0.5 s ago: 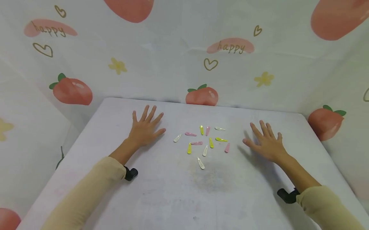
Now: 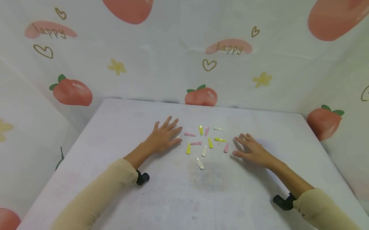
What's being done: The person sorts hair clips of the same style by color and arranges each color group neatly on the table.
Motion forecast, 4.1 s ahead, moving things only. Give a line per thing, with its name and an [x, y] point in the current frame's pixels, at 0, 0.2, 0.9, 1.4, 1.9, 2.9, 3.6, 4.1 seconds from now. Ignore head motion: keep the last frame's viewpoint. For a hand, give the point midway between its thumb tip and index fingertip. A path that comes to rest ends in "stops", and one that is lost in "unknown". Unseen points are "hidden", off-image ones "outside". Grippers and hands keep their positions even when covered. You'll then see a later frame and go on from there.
pink hair clip: [190, 134] [190, 134] [191, 135] [191, 134] [191, 134] [179, 136] [162, 147] [162, 149]
left hand: [180, 134] [183, 136] [185, 139] [188, 136] [191, 135] [179, 137] [160, 149] [161, 150]
right hand: [234, 147] [231, 149] [226, 149] stops

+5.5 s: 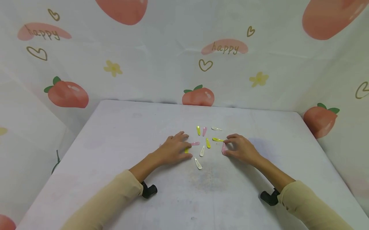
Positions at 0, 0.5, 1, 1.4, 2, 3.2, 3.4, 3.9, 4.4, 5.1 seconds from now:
pink hair clip: [195, 144] [193, 143] [194, 144] [194, 144] [171, 148] hidden hidden [166, 149] stops
left hand: [190, 153] [191, 146] [194, 145] [194, 146] [169, 151] [179, 145] [190, 142] [205, 140] [201, 135] [204, 131]

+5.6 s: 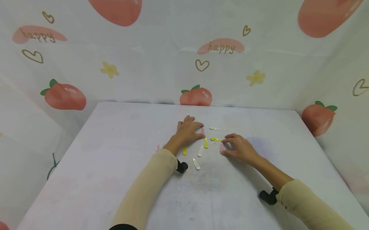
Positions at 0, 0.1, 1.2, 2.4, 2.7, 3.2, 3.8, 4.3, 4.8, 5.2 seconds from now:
pink hair clip: [203, 131] [202, 131] [153, 149] stops
pink hair clip: [222, 147] [222, 147] [222, 147] [178, 150] [170, 150] stops
left hand: [203, 132] [202, 132] [152, 150] unknown
right hand: [221, 148] [221, 148] [221, 148] [176, 150] [167, 152] [165, 153] [185, 146] [215, 143] stops

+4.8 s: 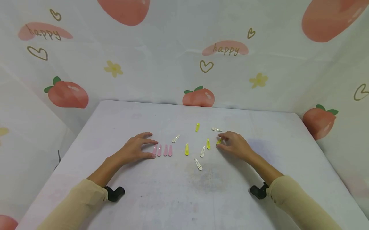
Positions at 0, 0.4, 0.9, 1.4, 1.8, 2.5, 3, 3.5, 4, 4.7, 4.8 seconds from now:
yellow hair clip: [187, 149] [187, 149] [187, 149] [187, 149] [187, 150] [164, 158] [152, 166] stops

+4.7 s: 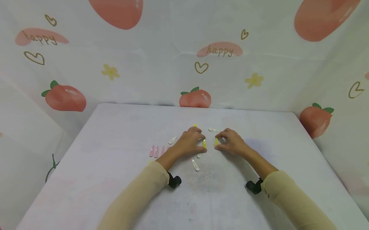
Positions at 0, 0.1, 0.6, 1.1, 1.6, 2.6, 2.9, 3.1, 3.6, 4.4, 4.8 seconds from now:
yellow hair clip: [205, 144] [203, 144] [174, 155] [156, 168] stops
left hand: [205, 145] [203, 145] [174, 157] [155, 169] [154, 169] [185, 138] [191, 134] [193, 131] stops

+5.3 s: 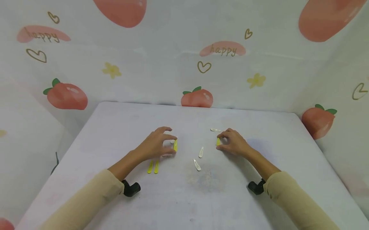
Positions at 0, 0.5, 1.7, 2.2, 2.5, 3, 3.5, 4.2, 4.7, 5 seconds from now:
yellow hair clip: [175, 145] [163, 166] stops
yellow hair clip: [219, 142] [218, 142] [175, 165] [170, 166] stops
left hand: [174, 148] [162, 167] stops
right hand: [216, 144] [216, 144] [171, 168] [166, 170] [166, 170] [171, 164] [213, 139] [215, 133] stops

